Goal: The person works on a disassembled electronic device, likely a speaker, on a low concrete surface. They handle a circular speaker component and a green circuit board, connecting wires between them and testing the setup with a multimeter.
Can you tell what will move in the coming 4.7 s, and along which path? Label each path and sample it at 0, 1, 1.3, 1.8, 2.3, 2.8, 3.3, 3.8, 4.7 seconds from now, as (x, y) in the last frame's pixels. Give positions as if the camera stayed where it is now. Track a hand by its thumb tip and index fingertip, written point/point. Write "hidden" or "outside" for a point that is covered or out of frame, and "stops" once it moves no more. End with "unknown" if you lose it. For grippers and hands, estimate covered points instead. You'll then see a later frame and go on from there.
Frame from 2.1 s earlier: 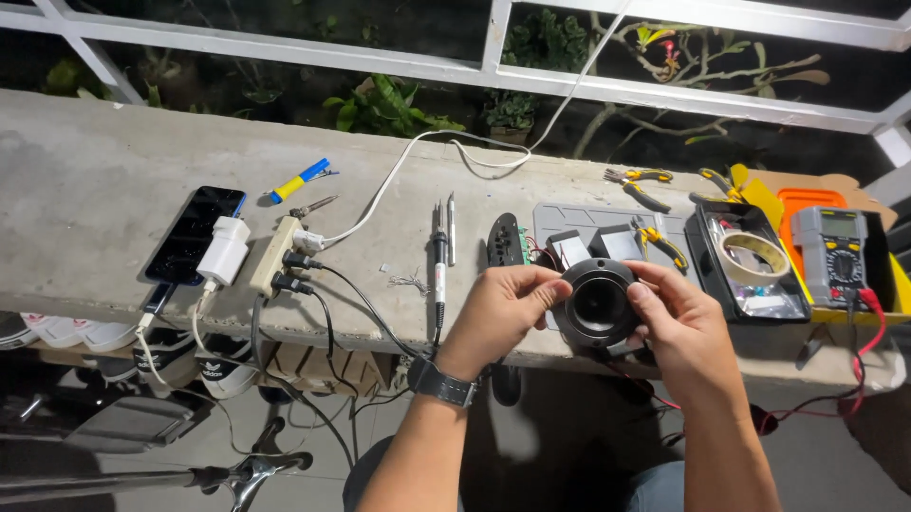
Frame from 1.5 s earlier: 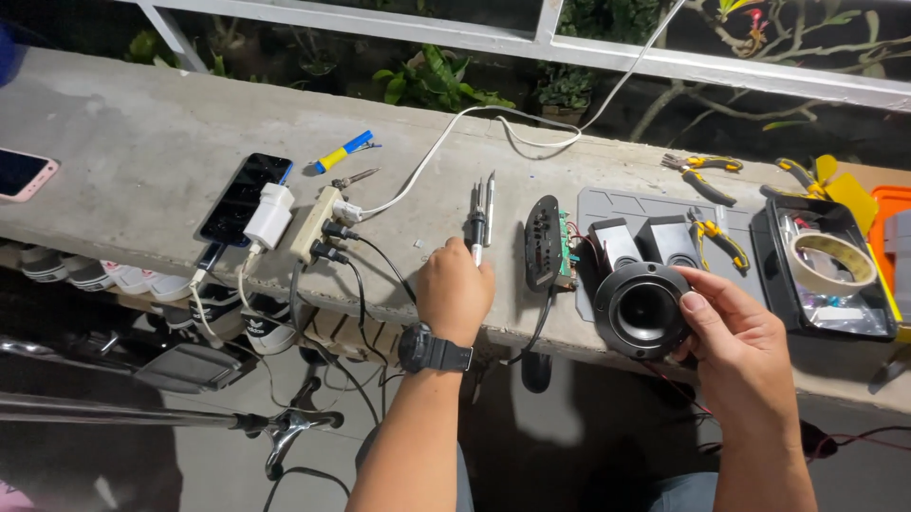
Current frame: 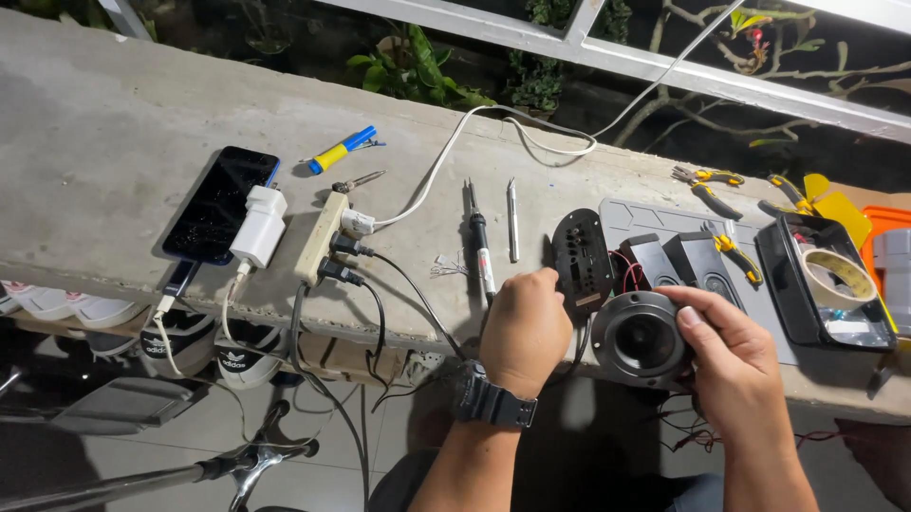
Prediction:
round black tweeter speaker: (642, 338) (716, 355) (730, 358) (727, 354) (704, 346) (714, 348) (711, 350) (719, 333) (714, 324)
left hand: (547, 297)/(547, 314) (557, 247)/(557, 270) (557, 249)/(559, 271) (557, 247)/(554, 272) (560, 240)/(556, 254) (546, 244)/(546, 252) (547, 248)/(545, 249) (550, 247)/(549, 247) (538, 252)/(537, 256)
right hand: (682, 311)/(658, 295) (767, 327)/(739, 305) (782, 331)/(753, 309) (779, 328)/(750, 305) (757, 319)/(729, 297) (770, 324)/(742, 302) (764, 322)/(737, 301) (781, 317)/(756, 288) (773, 314)/(754, 289)

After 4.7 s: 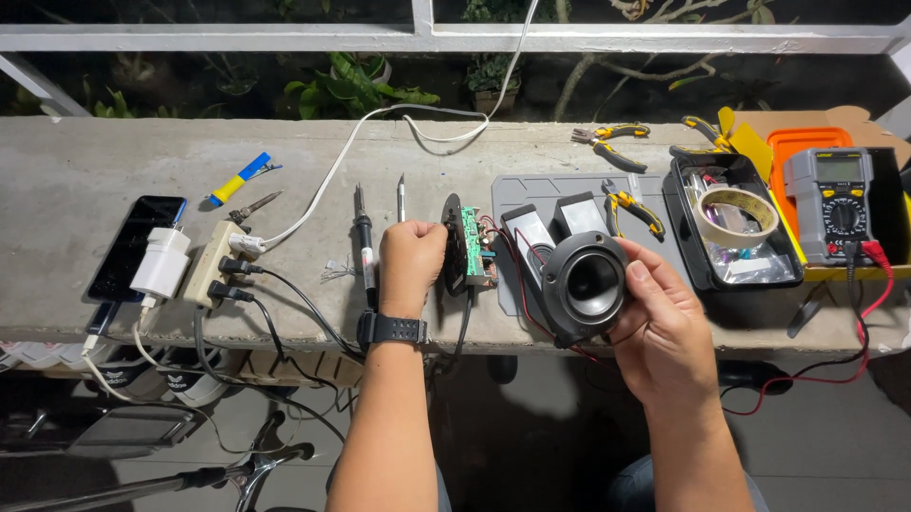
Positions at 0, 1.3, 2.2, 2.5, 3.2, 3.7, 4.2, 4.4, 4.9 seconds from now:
round black tweeter speaker: (587, 286) (576, 254) (604, 241) (595, 245) (591, 247) (589, 249) stops
left hand: (435, 240)/(441, 244) (436, 223)/(442, 227) (436, 224)/(442, 226) (437, 224)/(443, 225) (439, 227)/(443, 229) (440, 226)/(442, 226) (434, 228)/(438, 234) stops
right hand: (638, 267)/(622, 244) (575, 294)/(585, 299) (636, 267)/(655, 253) (631, 271)/(646, 257) (628, 272)/(641, 255) stops

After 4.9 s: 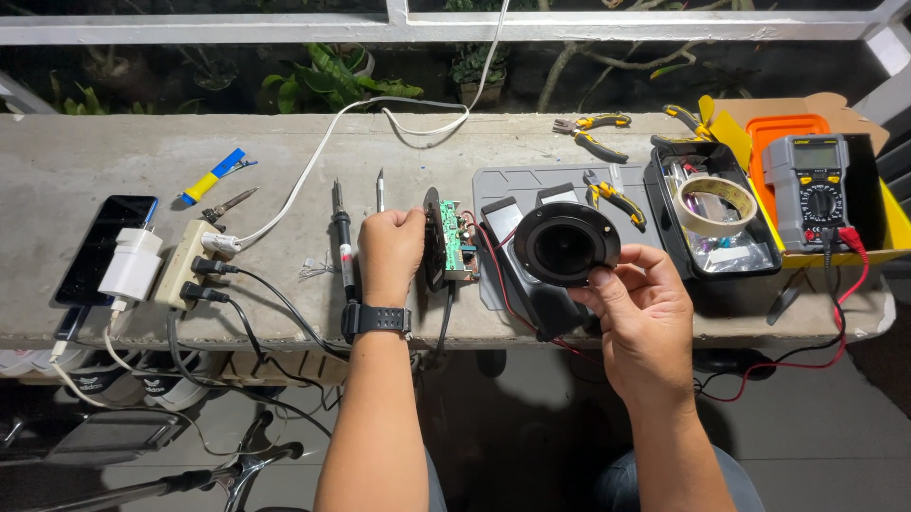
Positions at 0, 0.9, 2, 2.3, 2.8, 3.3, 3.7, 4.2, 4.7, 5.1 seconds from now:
round black tweeter speaker: (565, 246) (566, 246) (564, 247) (564, 247) (563, 247) (565, 248) (567, 249) (564, 246) (583, 234) (578, 236)
right hand: (602, 267)/(615, 250) (603, 268)/(615, 252) (600, 268)/(614, 251) (599, 267)/(612, 251) (599, 268)/(612, 250) (600, 269)/(614, 252) (603, 269)/(616, 252) (600, 264)/(612, 247) (620, 256)/(633, 239) (618, 258)/(627, 241)

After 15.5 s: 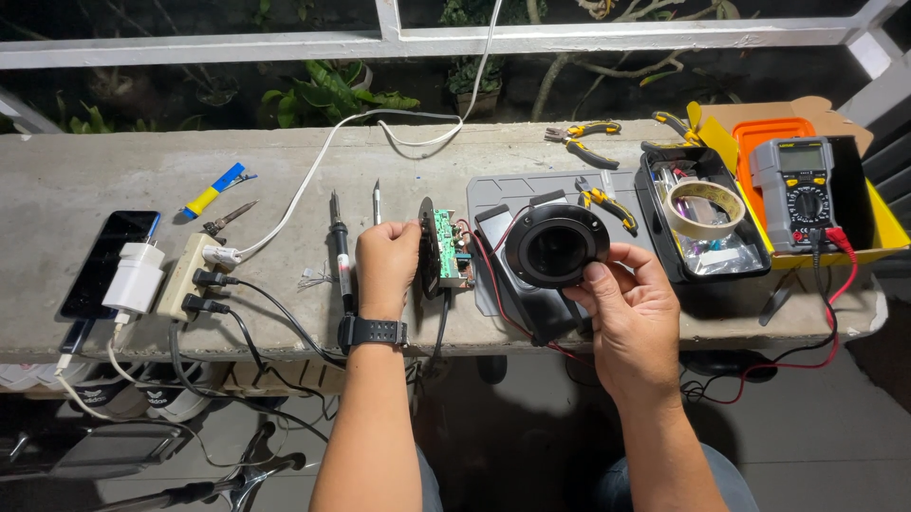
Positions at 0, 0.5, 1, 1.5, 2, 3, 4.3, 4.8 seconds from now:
left hand: (412, 228)/(416, 232) (412, 228)/(416, 233) (413, 225)/(409, 257) (415, 226)/(416, 254) (414, 226)/(408, 256) stops

